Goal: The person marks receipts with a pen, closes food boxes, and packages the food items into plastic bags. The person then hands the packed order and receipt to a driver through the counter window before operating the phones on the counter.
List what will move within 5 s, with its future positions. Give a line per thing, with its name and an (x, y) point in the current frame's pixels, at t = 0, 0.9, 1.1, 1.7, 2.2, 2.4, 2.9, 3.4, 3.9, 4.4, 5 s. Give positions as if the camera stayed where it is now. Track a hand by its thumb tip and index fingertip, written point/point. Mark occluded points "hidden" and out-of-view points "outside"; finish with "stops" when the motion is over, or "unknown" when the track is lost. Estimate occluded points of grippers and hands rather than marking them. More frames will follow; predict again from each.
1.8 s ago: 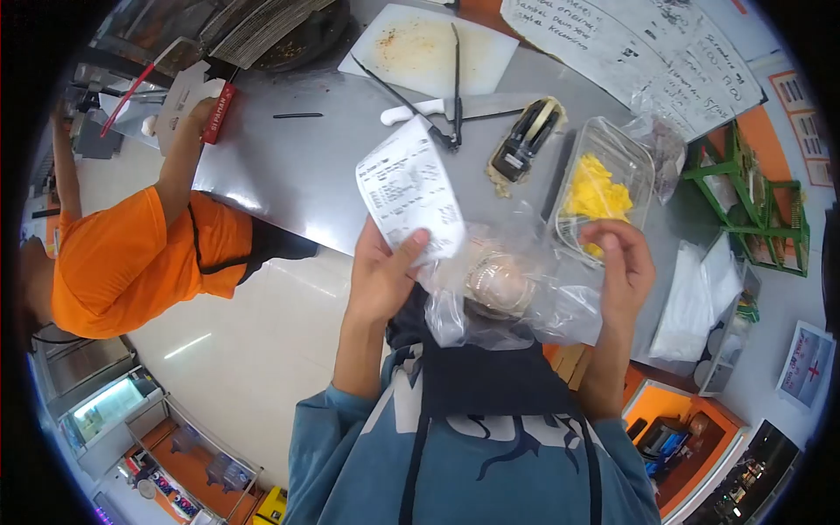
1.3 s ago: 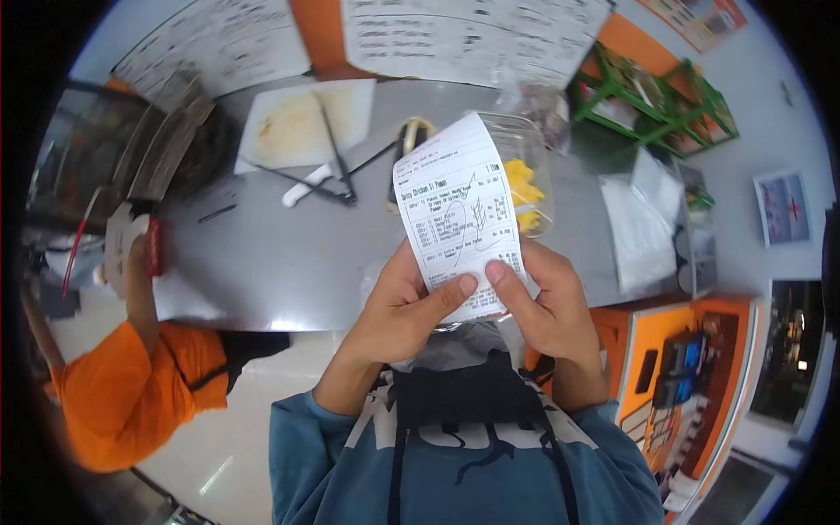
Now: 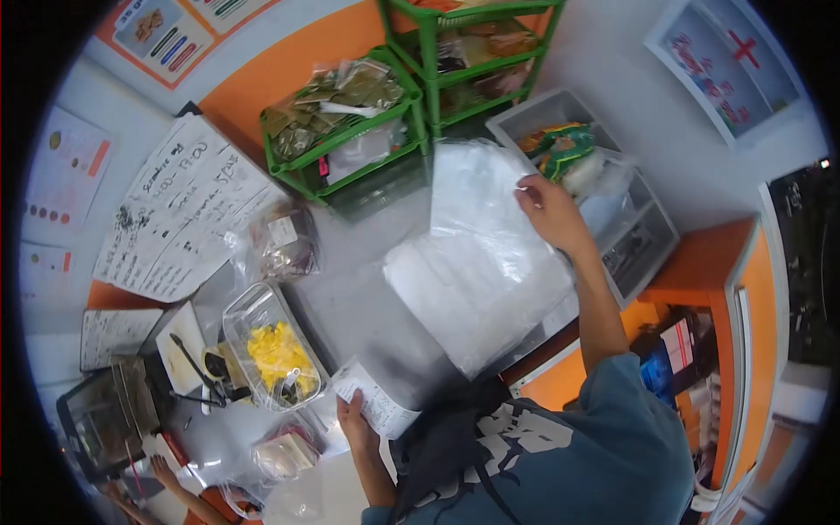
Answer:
white printed receipt: (374, 400) (387, 402) (368, 406) (332, 462) (353, 470) (357, 459) (357, 443) (330, 442) (313, 448) (315, 446) (362, 426)
thin clear plastic glove: hidden (369, 149) (372, 146) (394, 140) (385, 148) (389, 148) (394, 148) (409, 139) (367, 136) (369, 143) (333, 266)
left hand: (359, 392)/(350, 378) (369, 400)/(359, 393) (358, 409)/(350, 400) (323, 472)/(320, 463) (345, 478)/(336, 470) (350, 471)/(342, 463) (351, 458)/(341, 445) (313, 452)/(299, 441) (296, 455)/(286, 447) (297, 451)/(288, 443) (328, 407)/(333, 383)
right hand: (519, 195)/(520, 186) (387, 141)/(384, 138) (390, 135)/(391, 131) (398, 130)/(399, 128) (377, 123)/(383, 119) (385, 125)/(386, 121) (380, 128)/(394, 129) (395, 121)/(393, 114) (382, 131)/(370, 119) (381, 137)/(362, 126) (363, 277)/(323, 239)

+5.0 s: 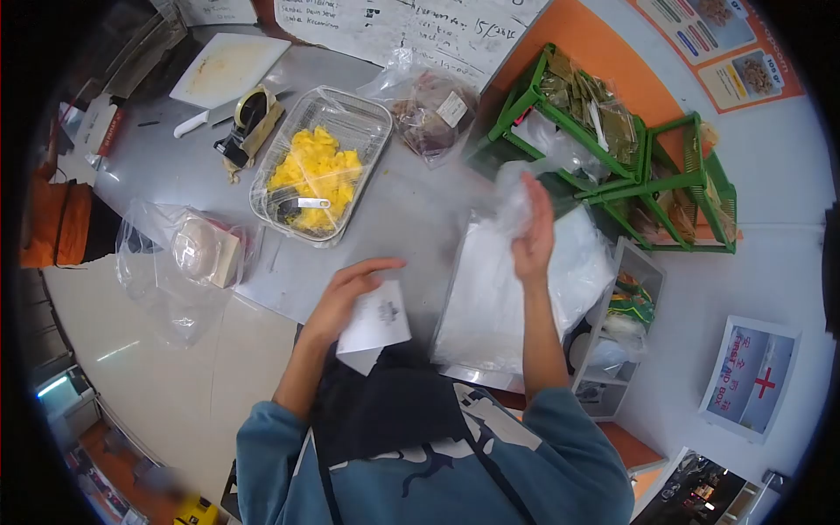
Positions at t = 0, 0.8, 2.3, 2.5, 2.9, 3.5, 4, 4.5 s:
white printed receipt: (374, 325) (227, 365) (111, 333) (141, 339) (208, 333) (291, 295) (273, 287) (273, 287)
thin clear plastic glove: (513, 199) (306, 277) hidden hidden hidden hidden hidden hidden
left hand: (375, 282)/(397, 267) (273, 301)/(280, 302) (121, 306)/(123, 282) (161, 333)/(140, 285) (250, 304)/(251, 278) (299, 242)/(285, 239) (295, 239)/(282, 235) (292, 246)/(276, 231)
right hand: (518, 232)/(539, 181) (344, 294)/(346, 258) (127, 330)/(131, 303) (230, 273)/(234, 265) (334, 242)/(345, 234) (335, 247)/(343, 241) stops

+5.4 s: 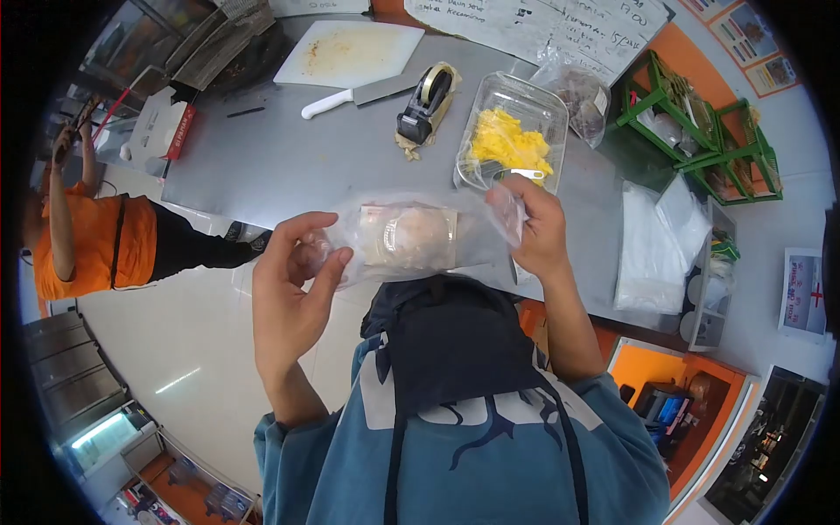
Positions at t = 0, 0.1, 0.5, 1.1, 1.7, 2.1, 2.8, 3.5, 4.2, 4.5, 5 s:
clear plastic bag with boxed food: (412, 238) (411, 234) (410, 241) (408, 230) (384, 234) (383, 234) (382, 235) (393, 244) (371, 232) (392, 238) (371, 226)
left hand: (348, 258)/(329, 218) (354, 260)/(322, 203) (357, 302)/(339, 214) (406, 213)/(399, 199) (436, 251)/(412, 193) (418, 227)/(413, 210) (443, 255)/(428, 198) (345, 226)/(355, 225) (320, 254)/(317, 250) (376, 206)/(384, 190) (341, 250)/(334, 244)
right hand: (493, 207)/(490, 194) (480, 207)/(482, 195) (482, 269)/(482, 177) (419, 224)/(413, 208) (401, 219)/(400, 208) (397, 251)/(392, 178) (413, 243)/(400, 215) (341, 243)/(329, 227) (340, 232)/(318, 217) (357, 232)/(331, 219) (351, 218)/(337, 208)

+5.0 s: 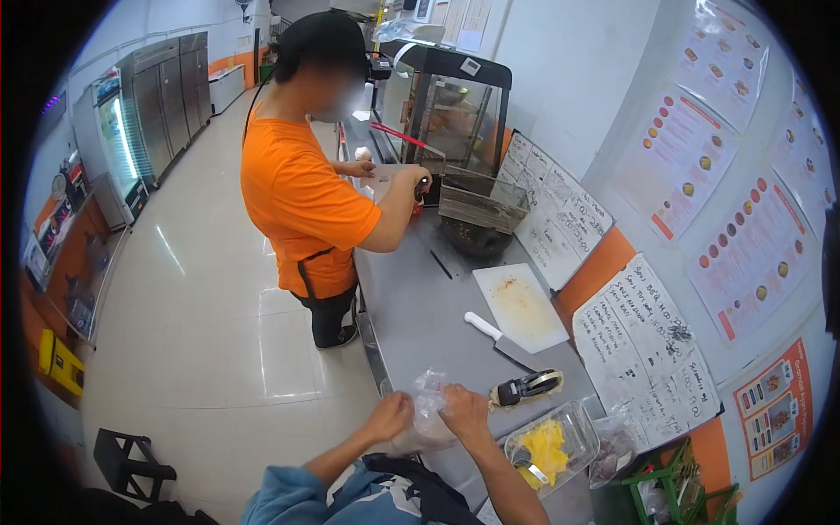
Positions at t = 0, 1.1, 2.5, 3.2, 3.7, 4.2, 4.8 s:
white printed receipt: (490, 513) (490, 513) (490, 513) (490, 513) (490, 513) (490, 513) (505, 502)
clear plastic bag with boxed food: (429, 415) (432, 419) (444, 422) (463, 419) (452, 447) (478, 431) (475, 426)
left hand: (412, 409)/(409, 401) (419, 418)/(418, 409) (442, 419)/(438, 414) (458, 412)/(449, 406) (480, 425)/(475, 408) (460, 413)/(460, 399) (470, 401)/(474, 393)
right hand: (445, 404)/(446, 393) (448, 394)/(455, 397) (453, 402)/(460, 401) (460, 413)/(467, 415) (445, 400)/(450, 395) (457, 390)/(483, 388) (493, 515)/(512, 508)

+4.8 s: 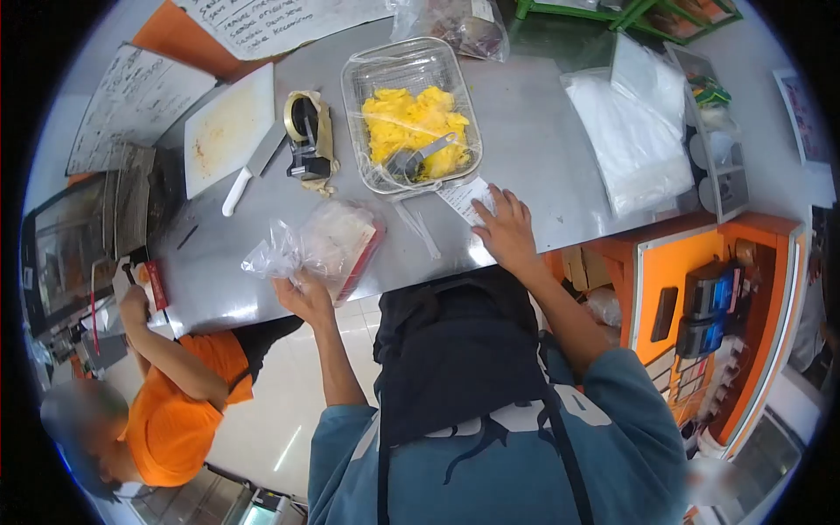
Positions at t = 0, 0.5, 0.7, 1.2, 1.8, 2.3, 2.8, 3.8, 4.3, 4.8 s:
white printed receipt: (470, 201) (542, 202) (547, 200) (573, 197) (580, 192) (576, 183) (566, 181) hidden hidden (787, 308)
clear plastic bag with boxed food: (335, 247) (331, 249) (333, 250) (331, 246) (340, 238) (343, 239) (341, 241) hidden hidden (327, 230)
left hand: (296, 261)/(287, 252) (294, 263)/(292, 266) (293, 259)/(292, 259) (277, 252)/(281, 248) (289, 246)/(290, 244) stops
right hand: (484, 225)/(480, 199) (564, 235)/(566, 230) (570, 234)/(574, 230) (598, 229)/(601, 226) (605, 225)/(611, 222) (584, 207)/(606, 203) (569, 188)/(592, 193) unknown

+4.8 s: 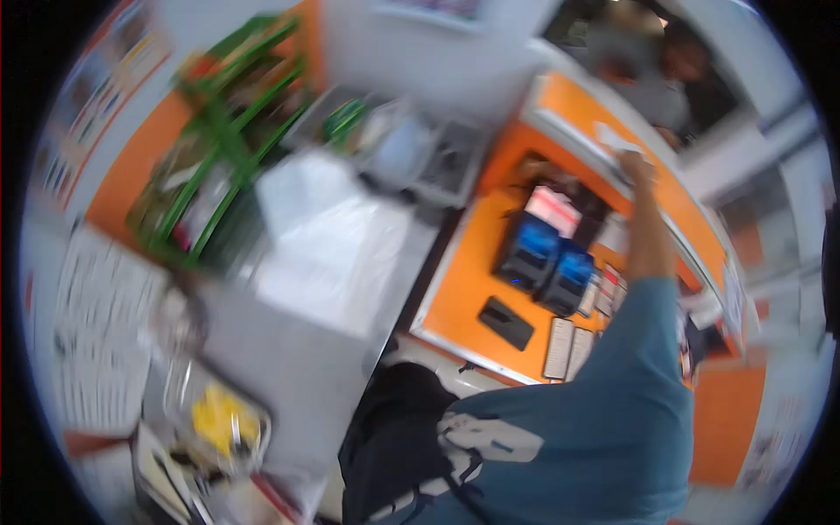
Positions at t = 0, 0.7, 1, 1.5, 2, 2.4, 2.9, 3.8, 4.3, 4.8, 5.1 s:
clear plastic bag with boxed food: (256, 503) (256, 517) (253, 520) (253, 524) (248, 523) (249, 522) (251, 517) (231, 512) (233, 516) (228, 520) outside
thin translucent cable tie: hidden hidden hidden hidden (285, 460) (284, 466) (238, 503) outside outside outside outside
left hand: (234, 519)/(231, 520) outside outside outside outside outside outside outside stops
right hand: (628, 149)/(637, 147) (303, 482)/(300, 473) (299, 471)/(300, 466) (304, 467)/(300, 466) (303, 468)/(295, 460) (324, 472)/(300, 464) (238, 502)/(233, 499) outside outside outside outside

